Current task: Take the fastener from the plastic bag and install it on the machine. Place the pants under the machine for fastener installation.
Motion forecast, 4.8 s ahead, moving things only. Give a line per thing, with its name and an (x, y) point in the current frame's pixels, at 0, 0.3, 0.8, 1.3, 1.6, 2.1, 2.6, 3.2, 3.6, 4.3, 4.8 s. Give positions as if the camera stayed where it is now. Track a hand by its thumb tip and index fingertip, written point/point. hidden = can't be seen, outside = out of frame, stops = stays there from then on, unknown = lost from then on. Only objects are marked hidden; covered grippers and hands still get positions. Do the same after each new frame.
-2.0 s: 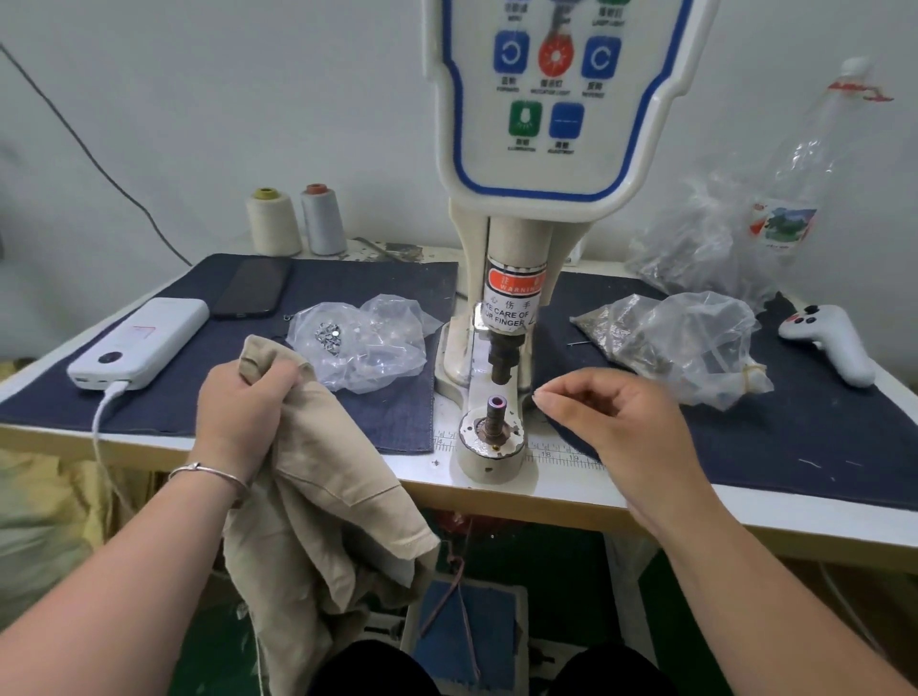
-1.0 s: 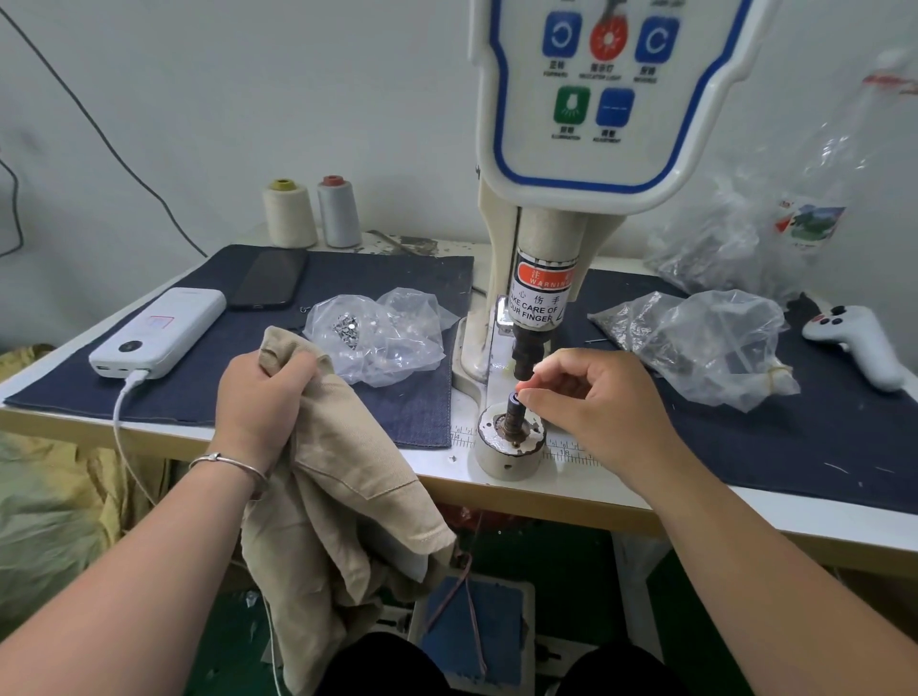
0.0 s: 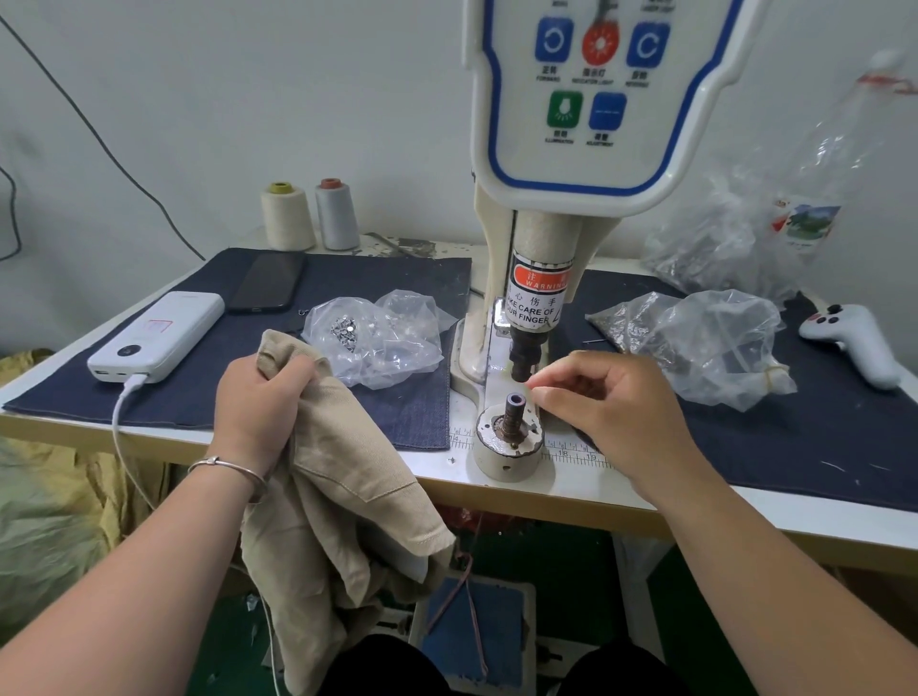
khaki pants: (340, 505) (339, 510) (274, 671) outside (610, 633) (569, 550) (552, 522) (554, 509) stops
left hand: (304, 365)/(283, 398) (313, 364)/(296, 386) (318, 478)/(350, 471) (490, 556)/(549, 535) (510, 559)/(549, 490) (476, 396)/(473, 423) (478, 378)/(447, 420) (484, 407)/(499, 407) (483, 393)/(494, 405) (472, 402)/(439, 414) (472, 403)/(436, 417)
right hand: (530, 392)/(524, 388) (609, 503)/(603, 497) (569, 674)/(554, 427) (688, 695)/(570, 599) (665, 519)/(590, 486) (583, 392)/(562, 429) (563, 363)/(590, 423) (575, 361)/(548, 394) (576, 366)/(549, 400) (571, 375)/(588, 427) (579, 373)/(568, 416)

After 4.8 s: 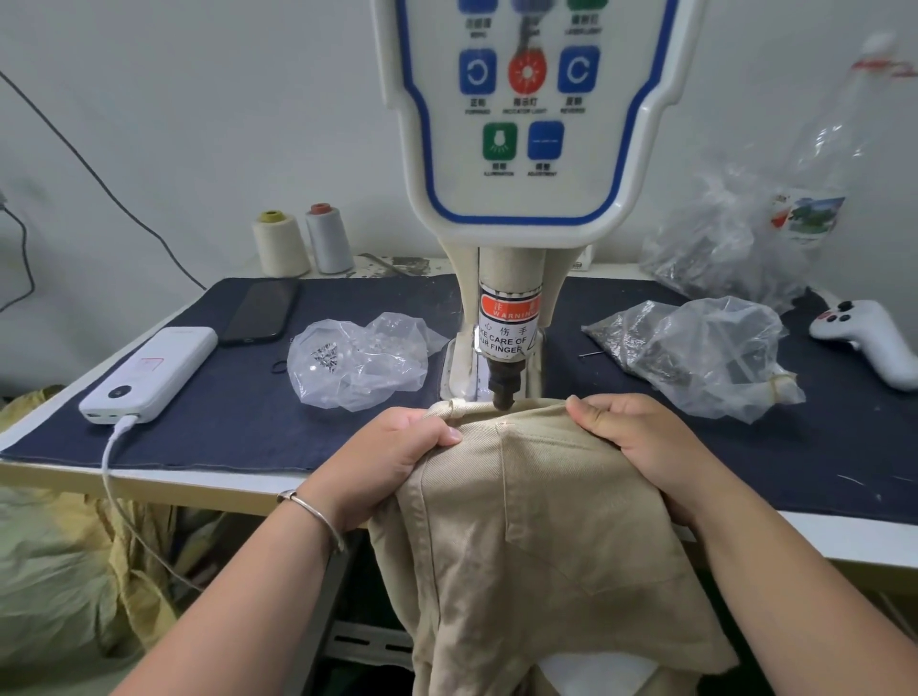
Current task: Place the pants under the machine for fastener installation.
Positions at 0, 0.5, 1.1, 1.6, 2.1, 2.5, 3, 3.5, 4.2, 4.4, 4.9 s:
khaki pants: (542, 545) (536, 579) (534, 568) (533, 565) (532, 565) (533, 564) (542, 635) outside outside outside outside
small metal fastener: hidden hidden hidden hidden (500, 424) (501, 424) (491, 532) (515, 638) outside outside outside
left hand: (458, 432)/(420, 449) (460, 431)/(443, 447) (446, 421)/(438, 441) (445, 418)/(440, 433) (441, 420)/(437, 432) (442, 424)/(432, 438) (442, 487)/(409, 510) outside/(440, 595) outside/(558, 654) outside/(523, 692) (523, 649)/(552, 595)
right hand: (566, 396)/(562, 438) (561, 392)/(556, 425) (572, 402)/(565, 426) (574, 403)/(567, 426) (573, 400)/(562, 424) (572, 394)/(564, 428) (593, 488)/(559, 512) (675, 531)/(618, 567) outside/(568, 654) outside (553, 630)/(514, 595)

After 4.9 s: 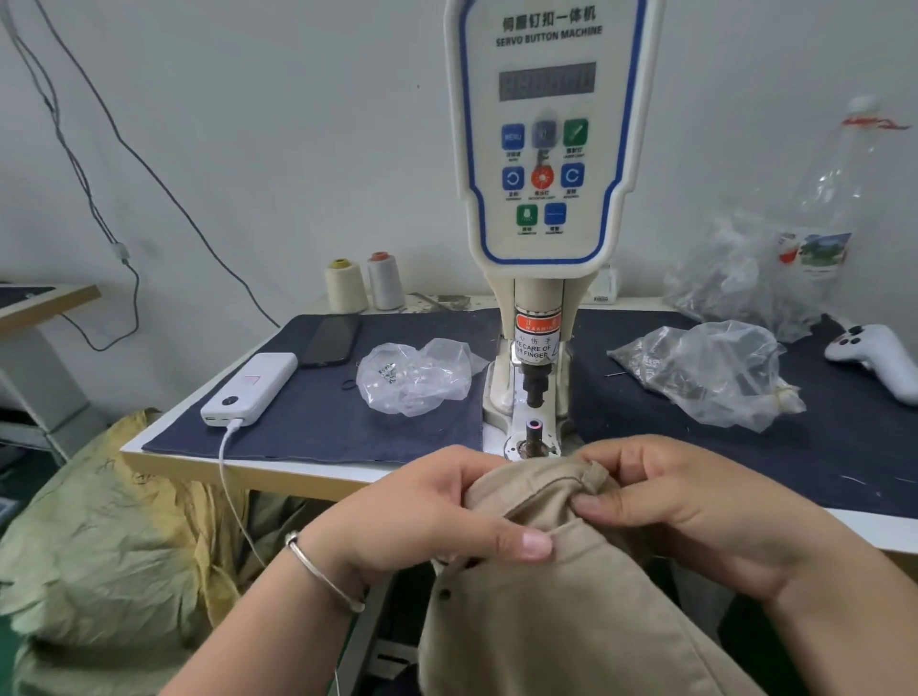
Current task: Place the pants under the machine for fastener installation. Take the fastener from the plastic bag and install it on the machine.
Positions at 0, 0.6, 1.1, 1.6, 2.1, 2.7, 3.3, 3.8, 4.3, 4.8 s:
khaki pants: (559, 603) (555, 565) (432, 535) (414, 525) (412, 522) (413, 522) (419, 536) (418, 537) (420, 541) (422, 547)
small metal fastener cap: hidden hidden hidden hidden hidden hidden (612, 394) (584, 420) (576, 410) (542, 411)
left hand: (547, 540)/(569, 519) (526, 506)/(546, 501) (449, 430)/(438, 447) (431, 421)/(434, 434) (431, 418)/(429, 432) (430, 416)/(426, 431) (433, 419)/(429, 433) (434, 419)/(426, 433) (434, 415)/(434, 432) (435, 416)/(437, 431)
right hand: (567, 528)/(541, 513) (567, 484)/(550, 441) (753, 398)/(720, 391) (683, 383)/(685, 396) (671, 384)/(683, 389) (711, 366)/(704, 379) (615, 392)/(622, 388) (586, 424)/(586, 411) (582, 411)/(581, 399) (542, 414)/(544, 405)

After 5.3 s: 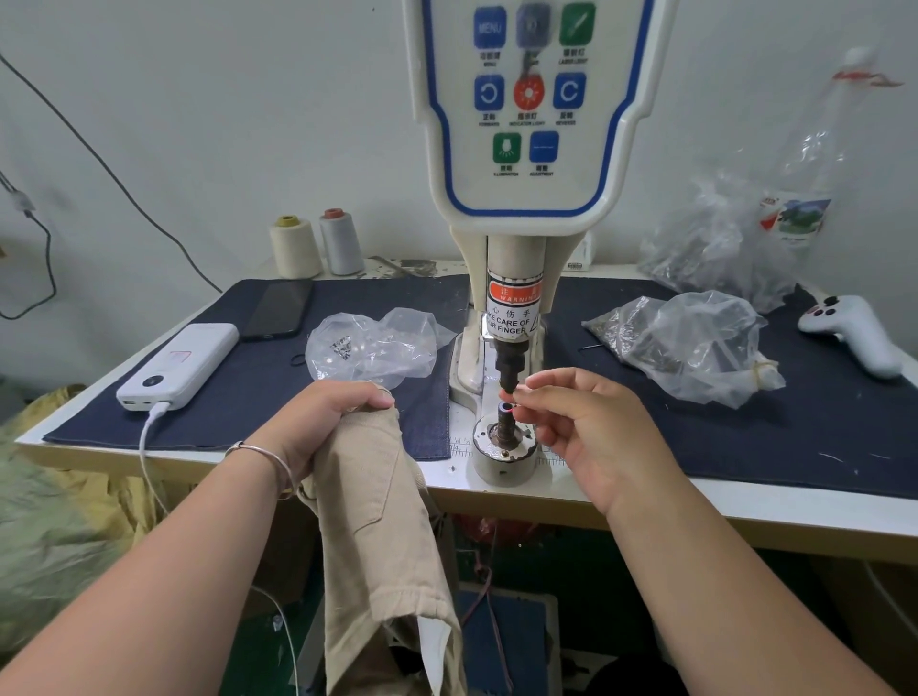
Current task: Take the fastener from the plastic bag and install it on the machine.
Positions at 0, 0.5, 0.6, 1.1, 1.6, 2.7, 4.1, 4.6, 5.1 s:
khaki pants: (380, 545) (380, 547) (381, 548) (380, 549) (376, 546) (353, 508) (356, 514) (360, 517) (353, 516)
left hand: (391, 397)/(399, 411) (392, 397)/(398, 411) (391, 397)/(398, 411) (390, 398)/(398, 412) (389, 400)/(390, 413) (374, 397)/(369, 411) (370, 396)/(378, 406) (378, 397)/(383, 405) (377, 396)/(373, 407)
right hand: (510, 395)/(521, 382) (517, 397)/(525, 386) (517, 395)/(526, 384) (523, 393)/(534, 375) (476, 435)/(473, 437) (363, 349)/(357, 355) (368, 342)/(361, 351) stops

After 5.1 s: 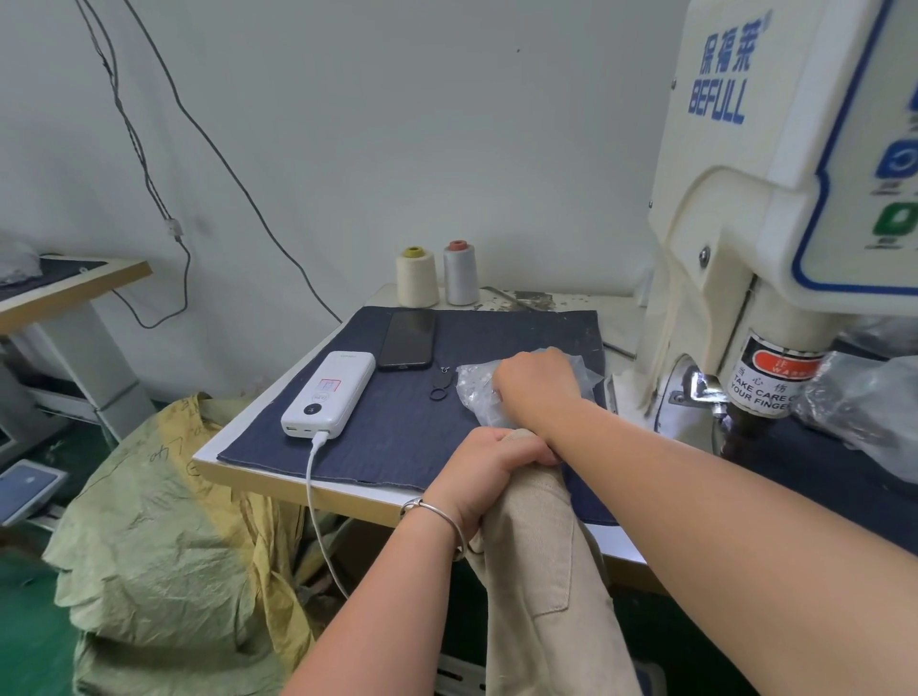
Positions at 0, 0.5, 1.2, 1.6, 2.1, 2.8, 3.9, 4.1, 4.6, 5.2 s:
khaki pants: (545, 585) (546, 584) (544, 586) (543, 585) (541, 600) (551, 609) (561, 609) (561, 606) (567, 617) (555, 614)
small metal fastener: hidden hidden hidden hidden outside (831, 510) (835, 512) (844, 504) (755, 476) (727, 475)
right hand: (513, 382)/(512, 395) (512, 382)/(513, 396) (509, 392)/(513, 401) (527, 341)/(517, 335) (891, 574)/(885, 600) (813, 489)/(821, 506) (818, 502)/(827, 506) (831, 495)/(839, 504) (745, 474)/(745, 478) (719, 468)/(724, 475)

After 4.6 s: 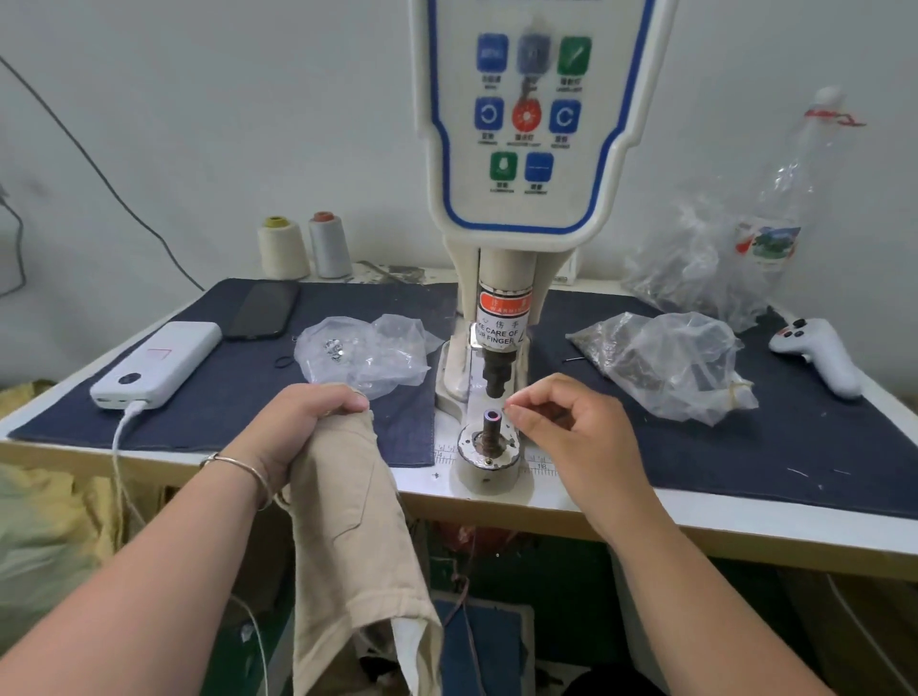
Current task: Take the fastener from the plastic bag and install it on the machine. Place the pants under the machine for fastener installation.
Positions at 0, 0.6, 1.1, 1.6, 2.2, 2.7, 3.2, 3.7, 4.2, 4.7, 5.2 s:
khaki pants: (359, 548) (355, 549) (356, 550) (352, 560) (397, 666) (534, 629) (508, 532) (507, 523) (500, 519) (491, 523) (493, 527)
left hand: (367, 404)/(374, 415) (364, 400)/(371, 416) (363, 397)/(370, 413) (374, 421)/(378, 432) (379, 554)/(421, 551) (457, 523)/(429, 540) (457, 375)/(447, 412) (464, 425)/(463, 441) (451, 400)/(454, 425) (447, 405)/(446, 430) (451, 409)/(436, 443)
right hand: (507, 408)/(504, 411) (494, 406)/(493, 410) (492, 407)/(494, 409) (572, 431)/(557, 429) (465, 693)/(422, 609) (565, 512)/(541, 524) (528, 388)/(530, 411) (536, 392)/(520, 423) (531, 408)/(517, 421) (526, 407)/(507, 421) (524, 408)/(517, 430)

